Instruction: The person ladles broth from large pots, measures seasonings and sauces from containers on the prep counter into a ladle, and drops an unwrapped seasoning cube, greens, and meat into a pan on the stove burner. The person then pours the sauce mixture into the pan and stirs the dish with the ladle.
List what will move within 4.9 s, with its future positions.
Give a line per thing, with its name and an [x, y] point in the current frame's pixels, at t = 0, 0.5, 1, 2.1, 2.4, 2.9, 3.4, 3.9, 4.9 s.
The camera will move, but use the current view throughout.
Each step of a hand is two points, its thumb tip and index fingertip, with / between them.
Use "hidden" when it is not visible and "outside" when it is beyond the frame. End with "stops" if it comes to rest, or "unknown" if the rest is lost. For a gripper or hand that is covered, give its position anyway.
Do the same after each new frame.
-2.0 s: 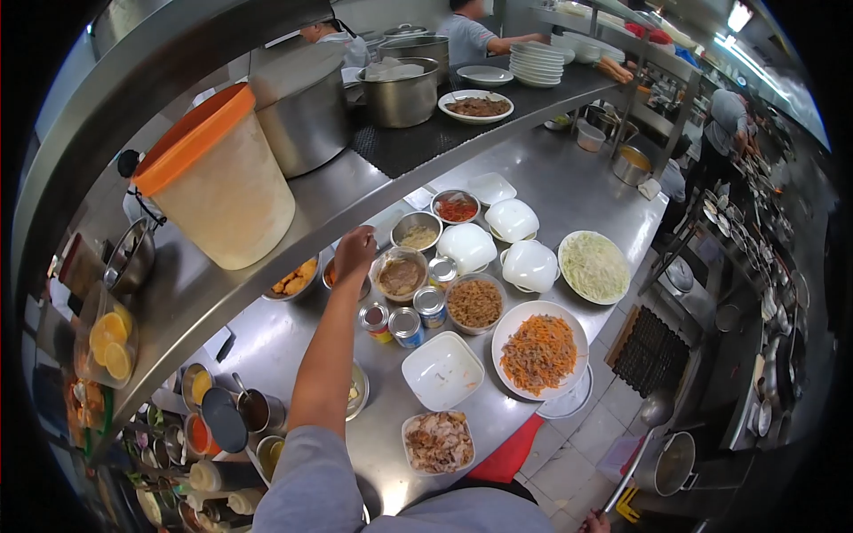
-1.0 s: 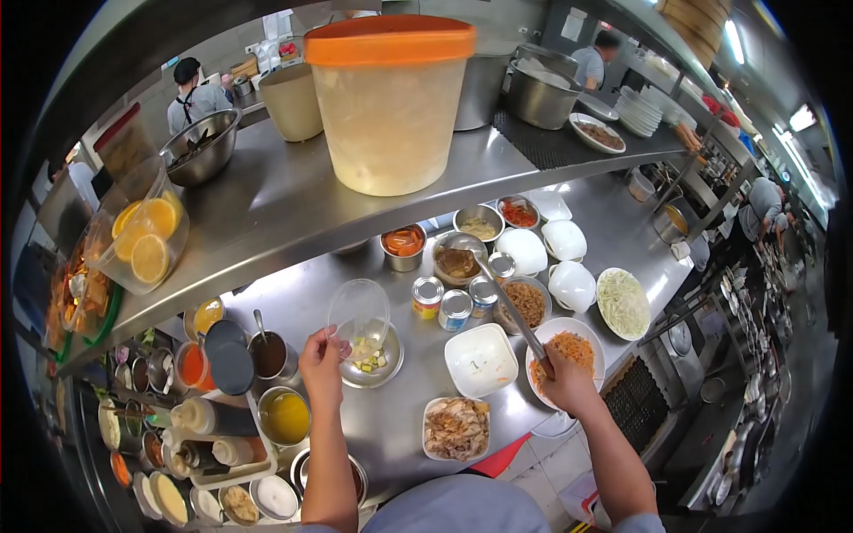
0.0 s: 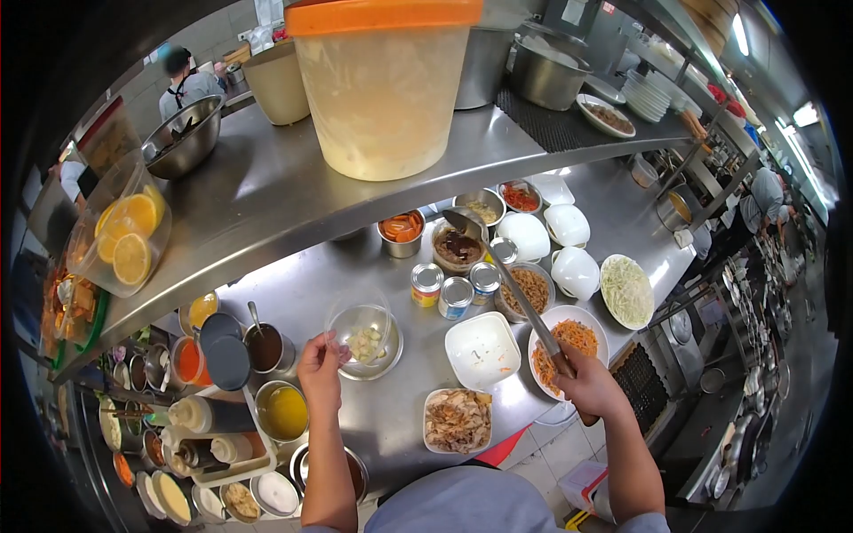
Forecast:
long metal ladle with wooden handle: [517, 294] [512, 293] [517, 286] [518, 293] [522, 280] [523, 254] [517, 254] [517, 279] [522, 296]
right hand: [557, 378]/[561, 345] [545, 360]/[549, 345] [554, 373]/[557, 341] [569, 344]/[551, 334] [565, 299]/[561, 307] [571, 257]/[570, 264] [569, 257]/[567, 265] [562, 303]/[557, 310] [538, 368]/[533, 366]

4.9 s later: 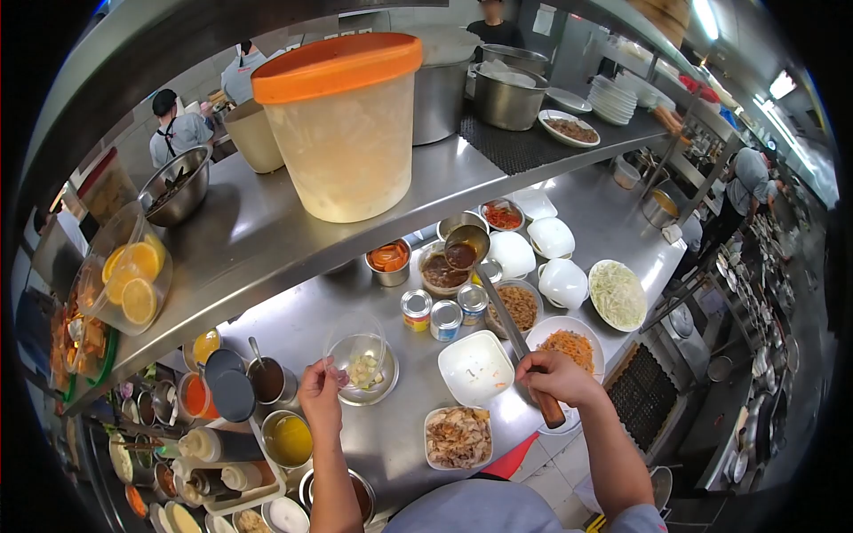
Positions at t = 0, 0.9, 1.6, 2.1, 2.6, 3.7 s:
long metal ladle with wooden handle: [503, 313] [496, 321] [494, 317] [627, 357] [688, 502] hidden
clear round plastic lid: [355, 349] [379, 326] [391, 272] [443, 260] [450, 263] hidden
left hand: [332, 366]/[333, 358] [356, 345]/[356, 335] [370, 291]/[369, 283] [439, 271]/[447, 263] [449, 287]/[458, 278] outside
right hand: [525, 379]/[520, 378] [510, 391]/[503, 387] [525, 374]/[516, 337] [651, 444]/[640, 400] outside/[676, 530] unknown

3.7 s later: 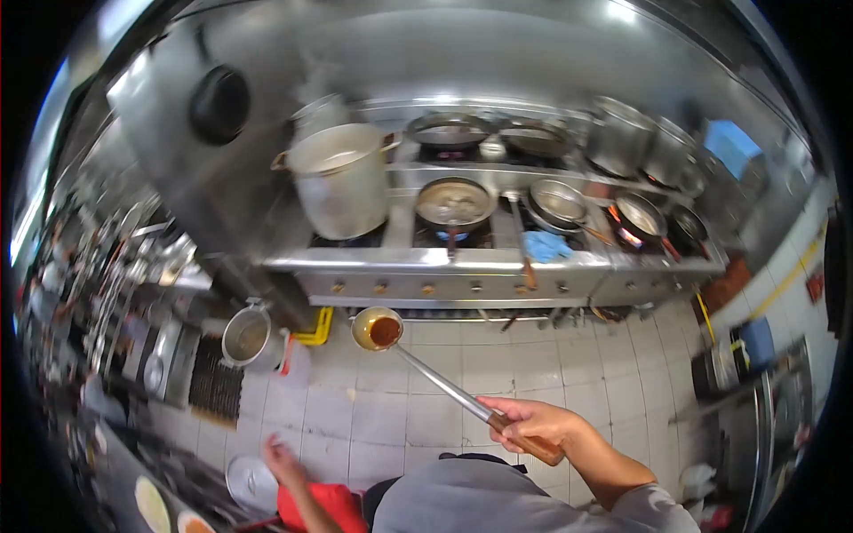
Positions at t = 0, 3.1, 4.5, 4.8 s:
long metal ladle with wooden handle: [443, 382] [791, 375] hidden hidden
left hand: [280, 443]/[275, 432] [641, 333]/[633, 336] unknown
right hand: [506, 432]/[478, 394] [781, 384]/[787, 389] unknown

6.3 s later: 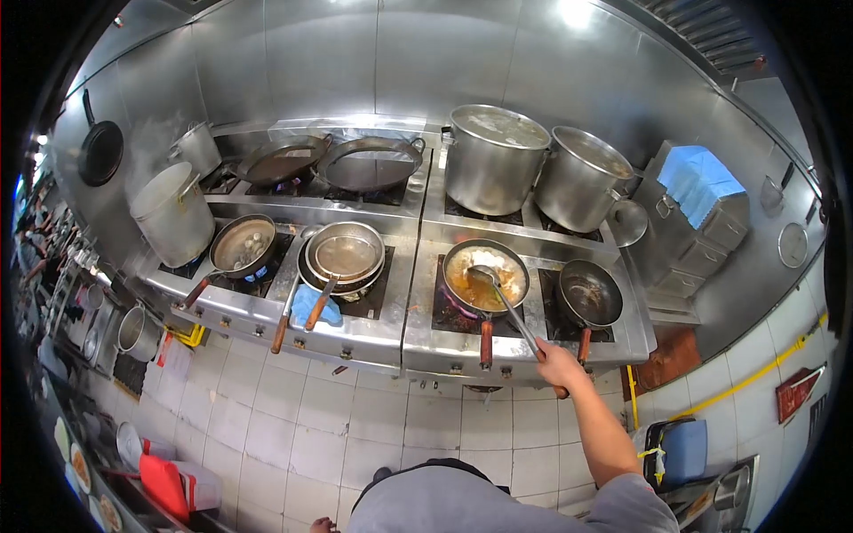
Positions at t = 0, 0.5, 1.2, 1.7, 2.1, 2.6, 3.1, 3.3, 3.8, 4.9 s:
long metal ladle with wooden handle: [514, 318] [511, 316] [547, 310] [512, 320] [531, 317] [532, 320] [433, 327] [477, 306] [535, 318] [527, 298]
left hand: [326, 517]/[326, 514] [354, 524]/[355, 522] [357, 518]/[356, 514] [341, 521]/[341, 518] [331, 529]/[334, 524] [334, 513]/[338, 512] [326, 523]/[328, 522] [324, 531]/[326, 529] [318, 516]/[319, 514] [336, 519]/[334, 516]
right hand: [541, 361]/[539, 334] [531, 346]/[526, 335] [555, 355]/[555, 330] [533, 358]/[532, 345] [526, 380]/[539, 350] [515, 379]/[523, 365] [434, 374]/[434, 369] [466, 365]/[466, 357] [562, 358]/[567, 344] [568, 340]/[565, 328]

